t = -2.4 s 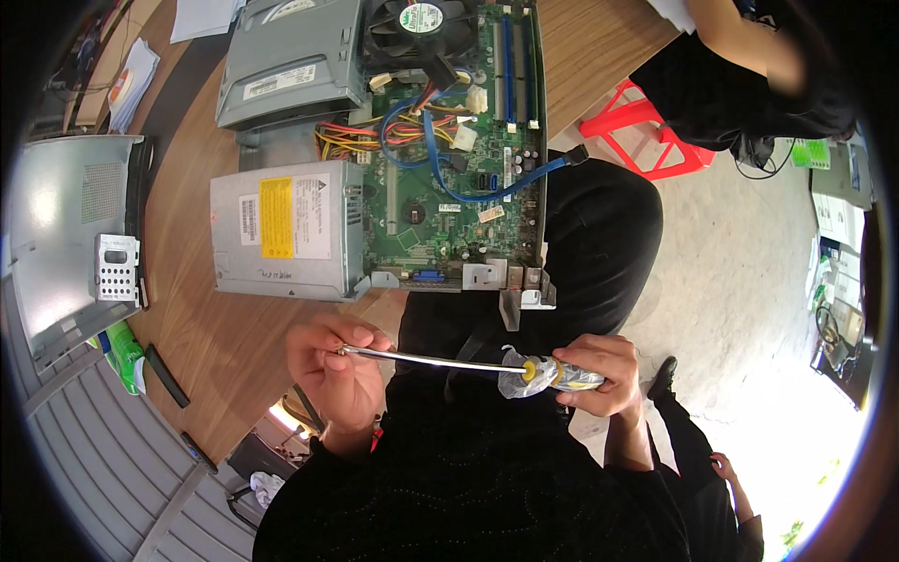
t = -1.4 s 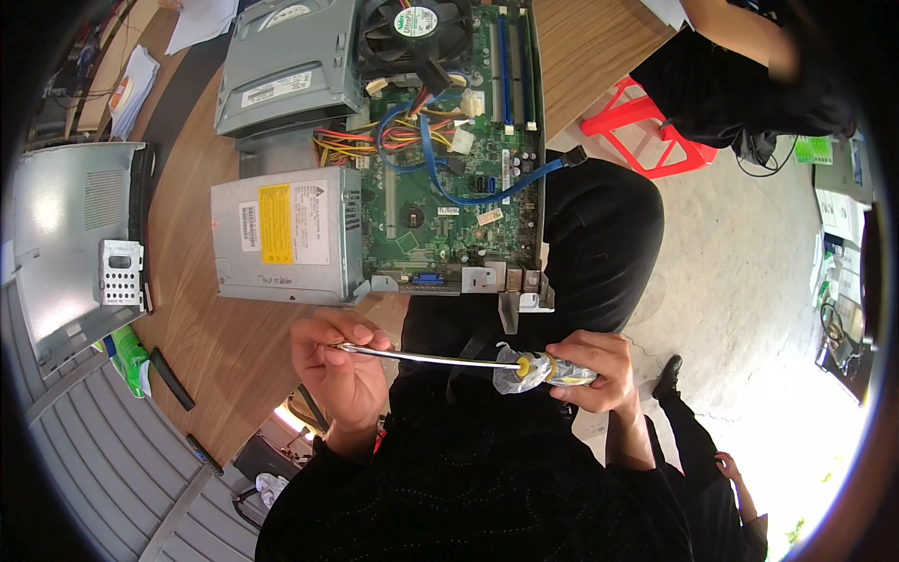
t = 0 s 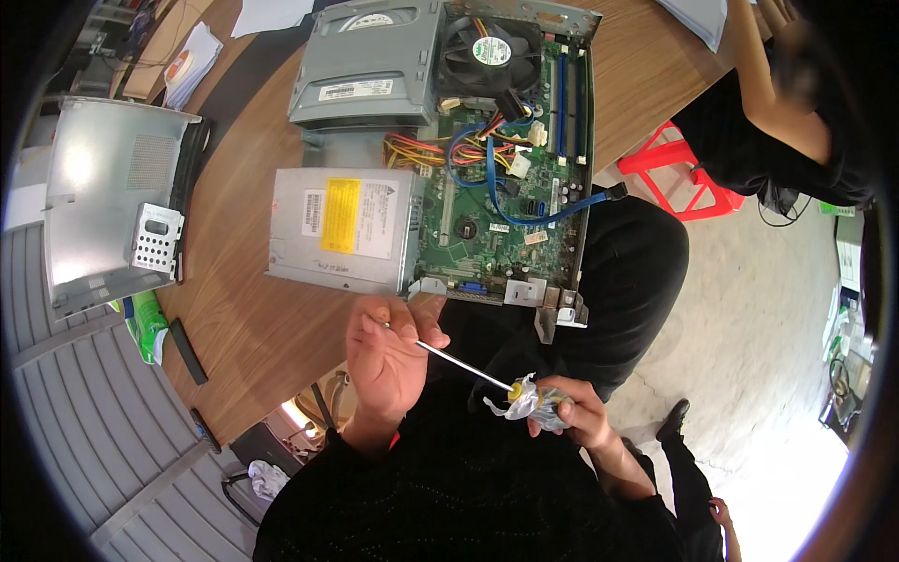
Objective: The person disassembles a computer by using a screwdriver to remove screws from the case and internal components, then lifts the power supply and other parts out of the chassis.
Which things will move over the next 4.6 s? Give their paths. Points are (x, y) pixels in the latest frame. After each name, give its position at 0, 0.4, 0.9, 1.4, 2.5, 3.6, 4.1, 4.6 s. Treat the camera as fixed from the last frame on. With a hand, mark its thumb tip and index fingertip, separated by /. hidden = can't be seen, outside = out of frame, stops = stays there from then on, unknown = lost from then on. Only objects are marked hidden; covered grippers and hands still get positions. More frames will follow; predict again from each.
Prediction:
yellow-handled screwdriver wrapped in plastic: (511, 391) (512, 389) (526, 387) (559, 362) (617, 360) outside (721, 57) (686, 158)
open desktop computer chassis: (438, 157) (438, 157) (438, 157) (438, 157) (514, 108) (489, 99) (503, 131) (503, 131)
small silver screw: (384, 325) (371, 316) (396, 302) (457, 265) (590, 228) hidden hidden (480, 251)
left hand: (356, 321)/(381, 315) (355, 322)/(386, 313) (387, 342)/(433, 312) (358, 289)/(363, 216) (544, 179)/(488, 101) (372, 194)/(354, 181) (401, 316)/(400, 276) (361, 224)/(359, 189)
right hand: (560, 409)/(525, 392) (559, 407)/(530, 383) (571, 409)/(547, 380) (603, 398)/(578, 365) (640, 406)/(619, 364) (672, 46)/(648, 28) (777, 109)/(727, 64) (762, 152)/(726, 109)

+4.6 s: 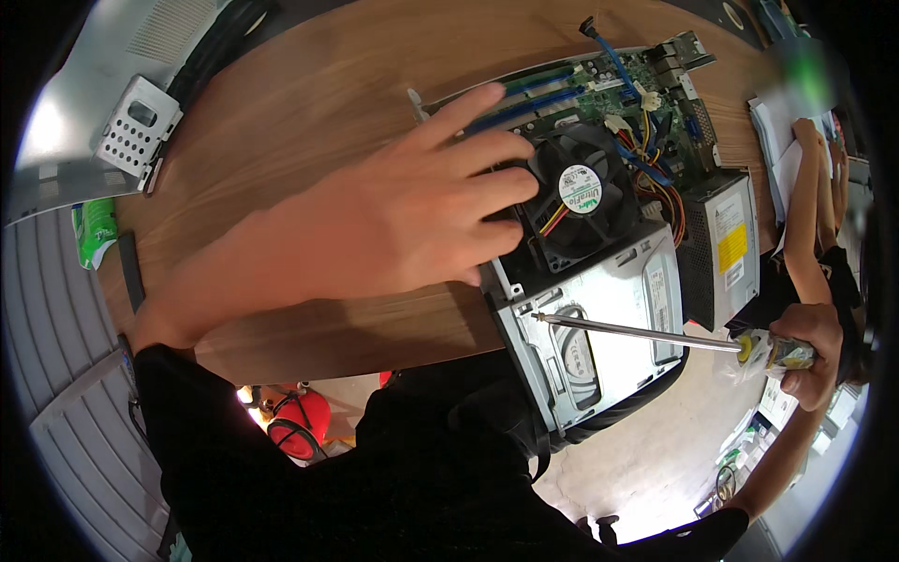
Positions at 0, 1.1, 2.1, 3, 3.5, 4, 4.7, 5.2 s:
yellow-handled screwdriver wrapped in plastic: (739, 347) (730, 365) (763, 416) (740, 332) (765, 307) (693, 299) (551, 284) (446, 168)
small silver screw: (537, 316) (516, 291) hidden hidden hidden hidden hidden hidden
left hand: (466, 268)/(491, 233) (493, 282)/(507, 279) (590, 344)/(612, 310) (589, 296)/(614, 296) (571, 316)/(581, 315) (552, 294)/(571, 295) (532, 281)/(547, 290) (515, 303)/(539, 295)
right hand: (784, 391)/(779, 330) (792, 430)/(817, 344) unknown

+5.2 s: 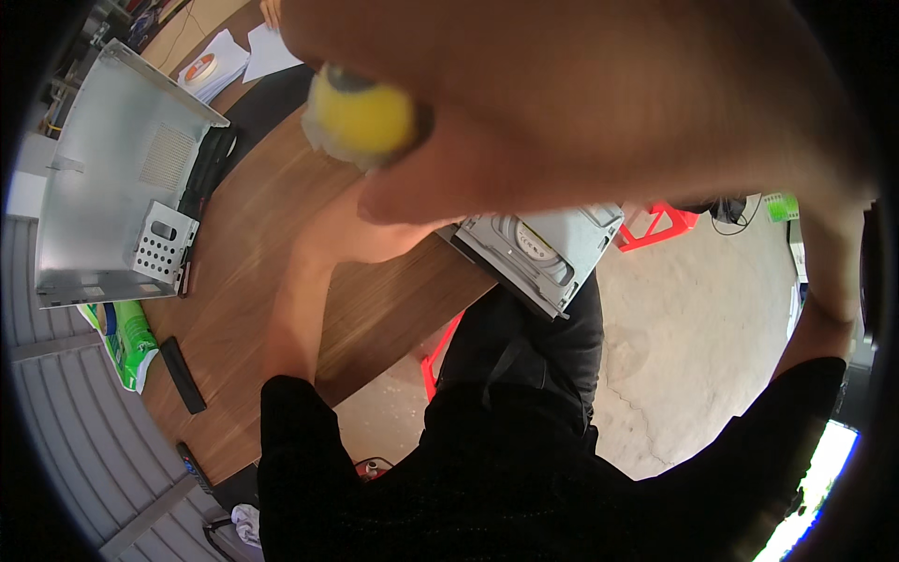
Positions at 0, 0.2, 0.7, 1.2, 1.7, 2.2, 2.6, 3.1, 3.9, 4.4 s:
yellow-handled screwdriver wrapped in plastic: (362, 119) (409, 73) (351, 109) (435, 129) (361, 174) (450, 110) (528, 103) (598, 254) (624, 346) (628, 348)
left hand: (459, 218)/(474, 210) (474, 207)/(476, 185) (459, 201)/(464, 181) (465, 190)/(478, 182) (447, 187)/(470, 175) (393, 150)/(390, 131) (281, 96)/(286, 103) (282, 199)/(273, 192) (314, 276)/(304, 273) (408, 274)/(408, 268)
right hand: (376, 118)/(449, 71) (393, 122)/(466, 80) (306, 151)/(382, 101) (263, 175)/(208, 106) (150, 41)/(199, 91) outside outside unknown

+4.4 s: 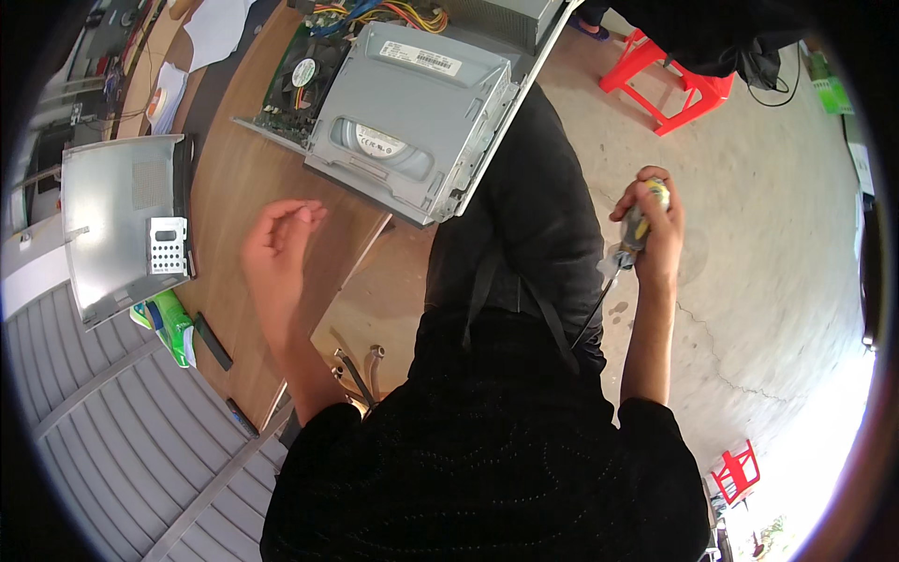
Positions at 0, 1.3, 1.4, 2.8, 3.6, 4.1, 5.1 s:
yellow-handled screwdriver wrapped in plastic: (627, 253) hidden hidden (524, 202) (517, 204) (559, 177) (515, 127)
open desktop computer chassis: (407, 56) (407, 56) (407, 56) (417, 47) (334, 9) (330, 22) (288, 33)
left hand: (300, 210)/(304, 204) (479, 271)/(483, 263) (480, 271)/(484, 263) (218, 111)/(257, 116) unknown
right hand: (640, 186)/(638, 176) (498, 270)/(499, 261) (498, 269)/(500, 259) (496, 190)/(511, 187) (463, 152)/(475, 150) (536, 92)/(539, 97) (472, 49)/(477, 56)

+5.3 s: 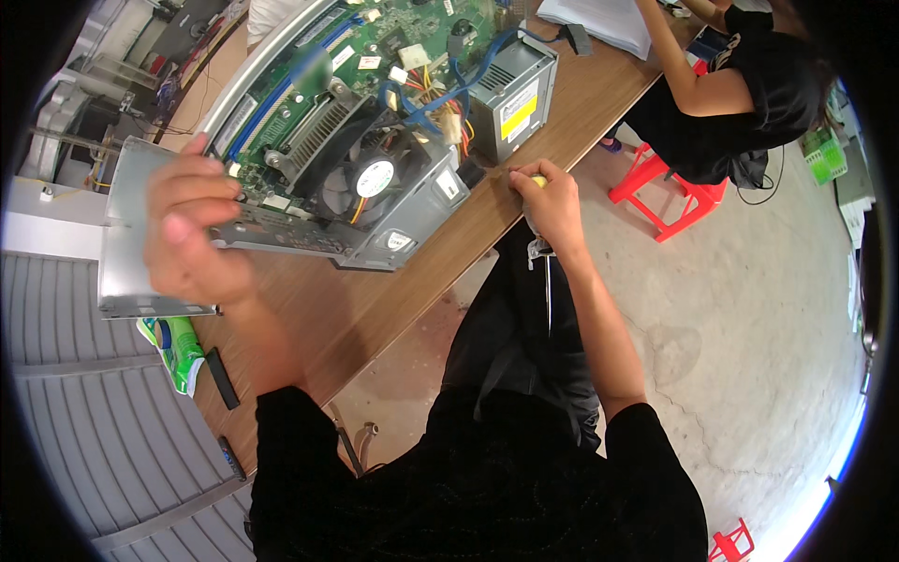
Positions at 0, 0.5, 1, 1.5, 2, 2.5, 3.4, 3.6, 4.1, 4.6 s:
yellow-handled screwdriver wrapped in plastic: (542, 246) (537, 251) (536, 256) (537, 259) (533, 270) (540, 266) (540, 268) (541, 272) (531, 277) (526, 283)
open desktop computer chassis: (391, 124) (387, 127) (384, 131) (366, 149) (340, 143) (349, 148) (379, 141) (366, 151) (345, 156) (343, 174)
left hand: (161, 232)/(209, 213) (235, 255)/(176, 144) (219, 213)/(195, 162) (265, 240)/(231, 190) (337, 279)/(230, 201) (407, 274)/(276, 217) (384, 283)/(341, 237) (414, 304)/(326, 243) (420, 279)/(297, 253) (383, 272)/(263, 275)
right hand: (514, 174)/(518, 178) (511, 178)/(516, 180) (511, 180)/(515, 180) (509, 181)/(513, 185) (507, 205)/(509, 212) (513, 206)/(516, 211) (516, 204)/(519, 207) (517, 205)/(520, 210) (508, 214)/(510, 217) (503, 220)/(503, 223)

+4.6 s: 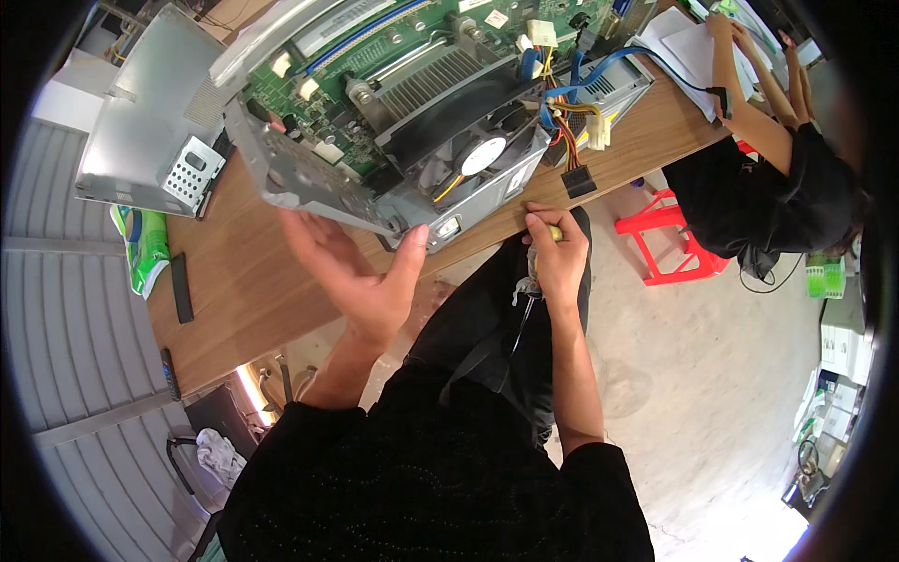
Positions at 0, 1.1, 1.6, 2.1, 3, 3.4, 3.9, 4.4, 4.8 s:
yellow-handled screwdriver wrapped in plastic: (532, 285) (531, 284) (535, 290) (527, 278) (492, 298) (498, 290) (501, 289) (516, 298) (540, 385)
open desktop computer chassis: (449, 110) (477, 70) (449, 56) (403, 74) (329, 142) stops
left hand: (412, 229)/(279, 190) (420, 208)/(350, 162) (322, 153)/(284, 99) (275, 81)/(282, 64) (276, 64)/(280, 51) (254, 111)/(257, 98) (249, 122)/(251, 113) (362, 302)/(351, 298) (494, 384)/(493, 383)
right hand: (532, 216)/(531, 219) (531, 216)/(531, 218) (537, 224)/(535, 225) (509, 215)/(516, 220) (459, 238)/(470, 239) (475, 230)/(476, 231) (478, 225)/(480, 224) (498, 247)/(503, 247) (482, 393)/(498, 377)

